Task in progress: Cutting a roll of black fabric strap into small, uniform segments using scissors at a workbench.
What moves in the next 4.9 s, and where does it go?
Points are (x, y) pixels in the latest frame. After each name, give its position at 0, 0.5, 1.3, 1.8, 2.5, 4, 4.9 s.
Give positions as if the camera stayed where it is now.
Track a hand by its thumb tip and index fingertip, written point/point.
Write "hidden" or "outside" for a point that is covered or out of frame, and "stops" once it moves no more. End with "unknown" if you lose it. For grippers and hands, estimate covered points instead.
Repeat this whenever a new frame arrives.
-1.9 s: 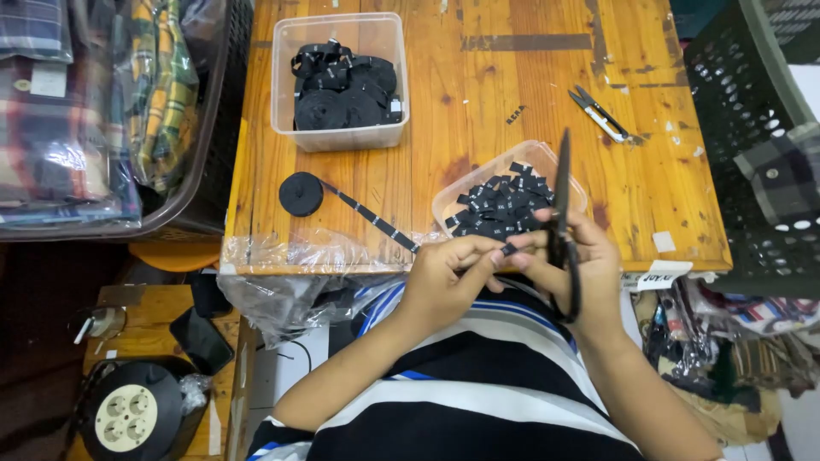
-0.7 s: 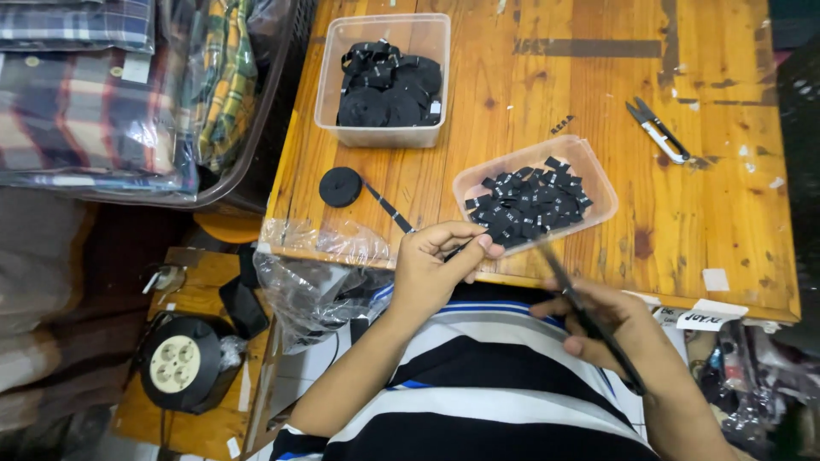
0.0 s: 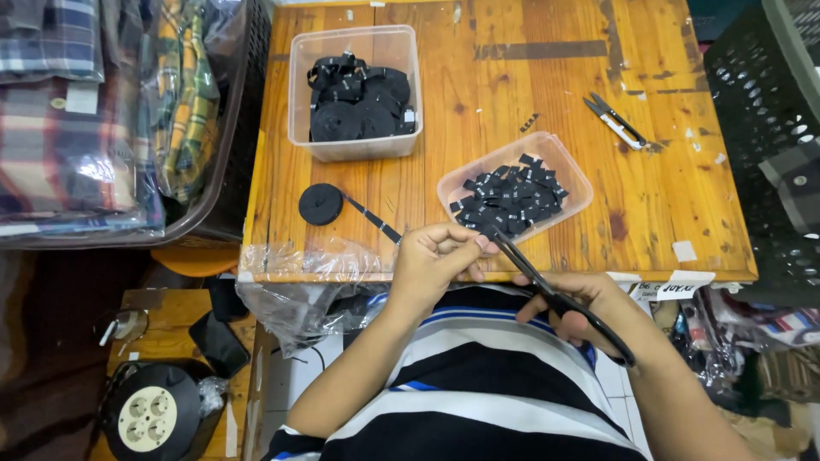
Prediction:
large black scissors: (559, 298) (550, 297) (554, 301) (556, 297) (553, 275) (559, 220) (574, 317)
left hand: (486, 241)/(488, 237) (493, 246)/(495, 247) (497, 251)/(502, 252) (506, 250)/(507, 250) (476, 241)/(480, 237) (486, 277)/(489, 271) (483, 259)/(487, 254)
right hand: (569, 324)/(521, 272) (561, 324)/(519, 278) (554, 319)/(523, 289) (552, 316)/(527, 289) (567, 281)/(531, 267) (515, 250)/(532, 212) (568, 339)/(541, 314)

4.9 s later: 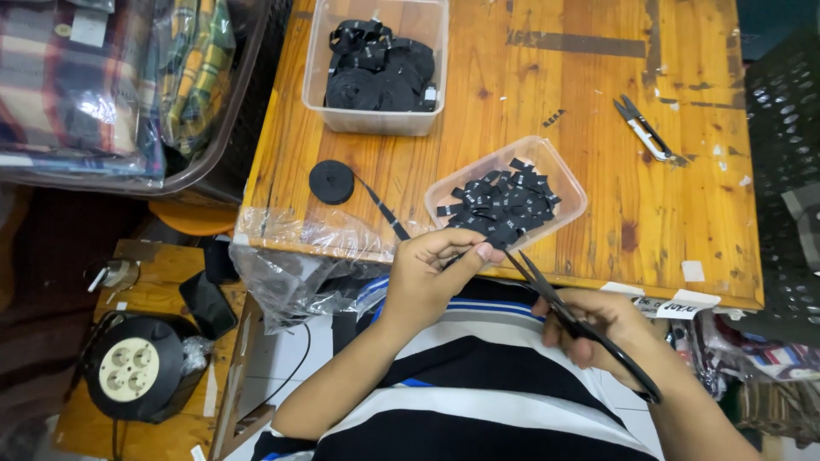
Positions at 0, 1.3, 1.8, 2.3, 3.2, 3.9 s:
large black scissors: (573, 323) (593, 302) (582, 295) (578, 293) (591, 256) (592, 279)
roll of black fabric strap: (332, 182) (353, 178) (347, 179) stops
shallow clear plastic tub of cut strap pieces: (506, 200) (506, 200) (506, 200) (506, 200) (510, 197) (519, 214)
left hand: (489, 251)/(494, 247) (540, 248)/(544, 244) (526, 241)/(533, 239) (524, 238)/(532, 239) (505, 228)/(506, 220) (511, 266)/(522, 261)
right hand: (565, 345)/(538, 316) (583, 326)/(561, 299) (574, 316)/(552, 291) (571, 309)/(547, 289) (595, 255)/(566, 247) (595, 314)/(567, 250)

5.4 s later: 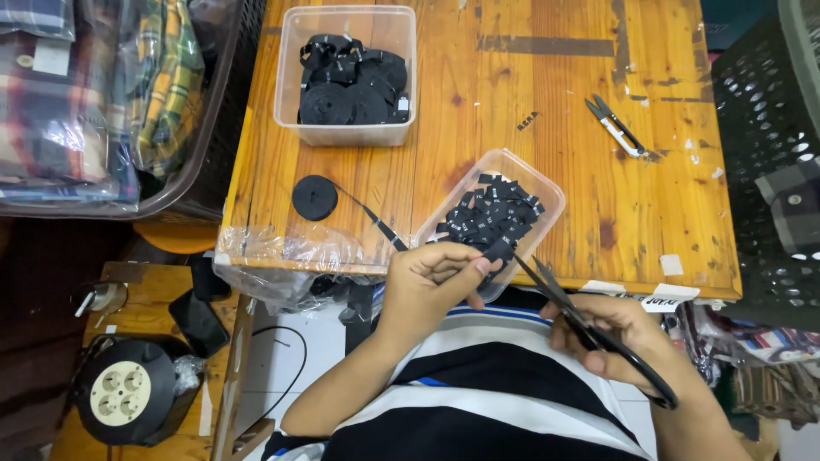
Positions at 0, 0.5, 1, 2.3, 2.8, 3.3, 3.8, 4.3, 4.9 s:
large black scissors: (586, 329) (565, 316) (558, 311) (559, 308) (567, 251) (613, 233) (596, 299) (579, 323) (565, 312)
left hand: (489, 266)/(489, 267) (496, 266)/(500, 266) (495, 263)/(498, 261) (494, 261)/(501, 264) (512, 276)/(517, 278) (517, 282)/(514, 280) (494, 271)/(503, 268) (504, 275)/(508, 262) (504, 271)/(512, 262)
right hand: (584, 360)/(544, 316) (551, 341)/(524, 307) (535, 331)/(521, 299) (536, 329)/(528, 295) (515, 282)/(539, 238) (554, 263)/(581, 219) (596, 343)/(555, 290) (576, 359)/(539, 315) (557, 335)/(527, 306)

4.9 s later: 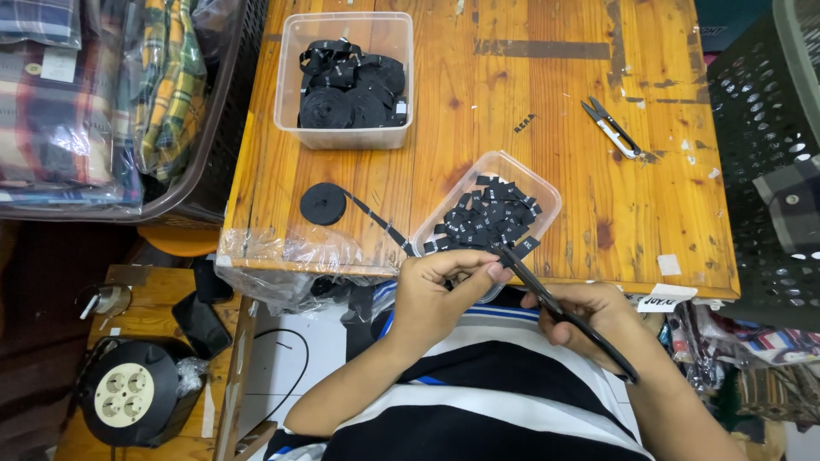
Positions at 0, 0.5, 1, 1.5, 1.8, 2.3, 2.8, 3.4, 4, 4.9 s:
large black scissors: (561, 311) (557, 310) (559, 303) (571, 249) (591, 237) (581, 313) (563, 321) (555, 310) (550, 306) (550, 304)
left hand: (499, 270)/(507, 262) (498, 268)/(507, 265) (500, 265)/(501, 253) (514, 285)/(521, 279) (521, 291)/(518, 284) (487, 271)/(487, 260) (503, 272)/(499, 264) (502, 270)/(498, 260) (501, 268)/(500, 260) (506, 264)/(507, 257)
right hand: (553, 334)/(524, 306) (544, 327)/(524, 311) (544, 326)/(527, 298) (517, 285)/(541, 239) (539, 272)/(563, 230) (560, 353)/(546, 296) (549, 355)/(526, 305) (535, 323)/(520, 304) (530, 319)/(519, 304) (529, 323)/(521, 290)

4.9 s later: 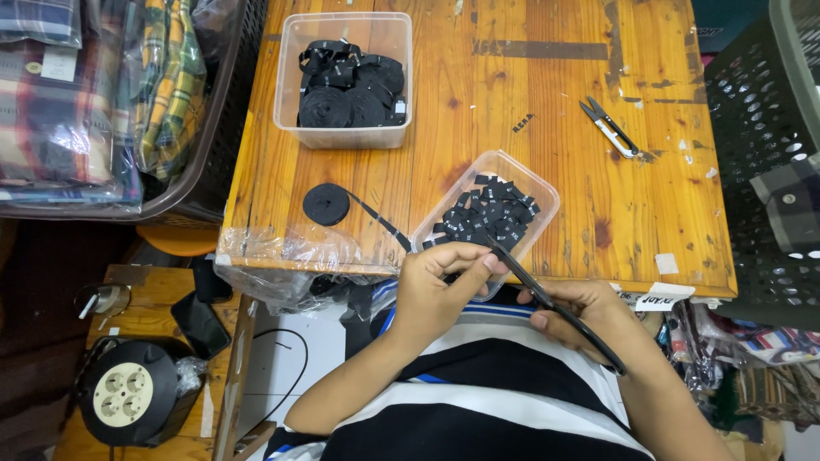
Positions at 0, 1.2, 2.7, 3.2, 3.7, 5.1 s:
large black scissors: (548, 302) (571, 258) (564, 243) (581, 242) (584, 246) (575, 324)
left hand: (505, 261)/(506, 255) (495, 260)/(503, 256) (489, 283)/(498, 284) (494, 282)/(507, 272) (493, 277)/(506, 266) (484, 259)/(485, 246)
right hand: (528, 321)/(520, 289) (552, 282)/(548, 242) (504, 275)/(535, 228) (522, 257)/(560, 223) (563, 240)/(564, 227) (593, 355)/(535, 321)

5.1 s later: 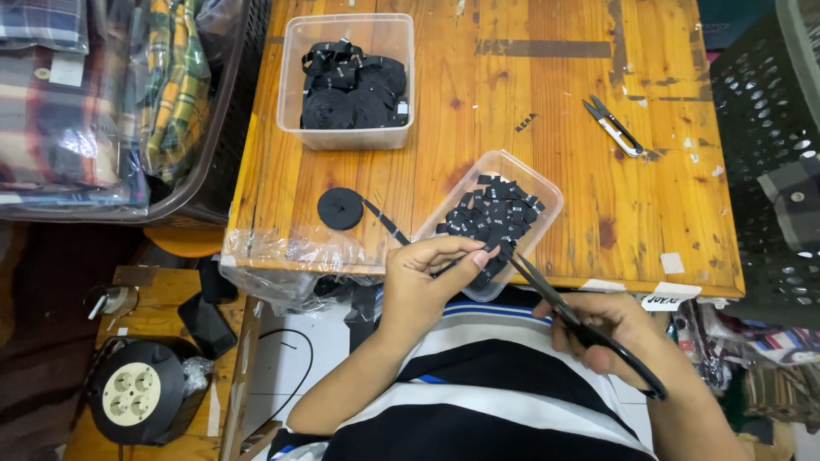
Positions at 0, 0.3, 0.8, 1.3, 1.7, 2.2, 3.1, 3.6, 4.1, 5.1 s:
large black scissors: (577, 324) (567, 317) (550, 301) (547, 300) (547, 300) (546, 298) (545, 299) (544, 299) (559, 284) (584, 211)
right hand: (595, 356)/(537, 321) (587, 344)/(525, 312) (563, 324)/(519, 303) (557, 326)/(516, 303) (555, 325)/(516, 305) (550, 322)/(513, 303) (550, 322)/(519, 305) (547, 323)/(517, 306) (575, 291)/(530, 287) (531, 238)/(557, 203)

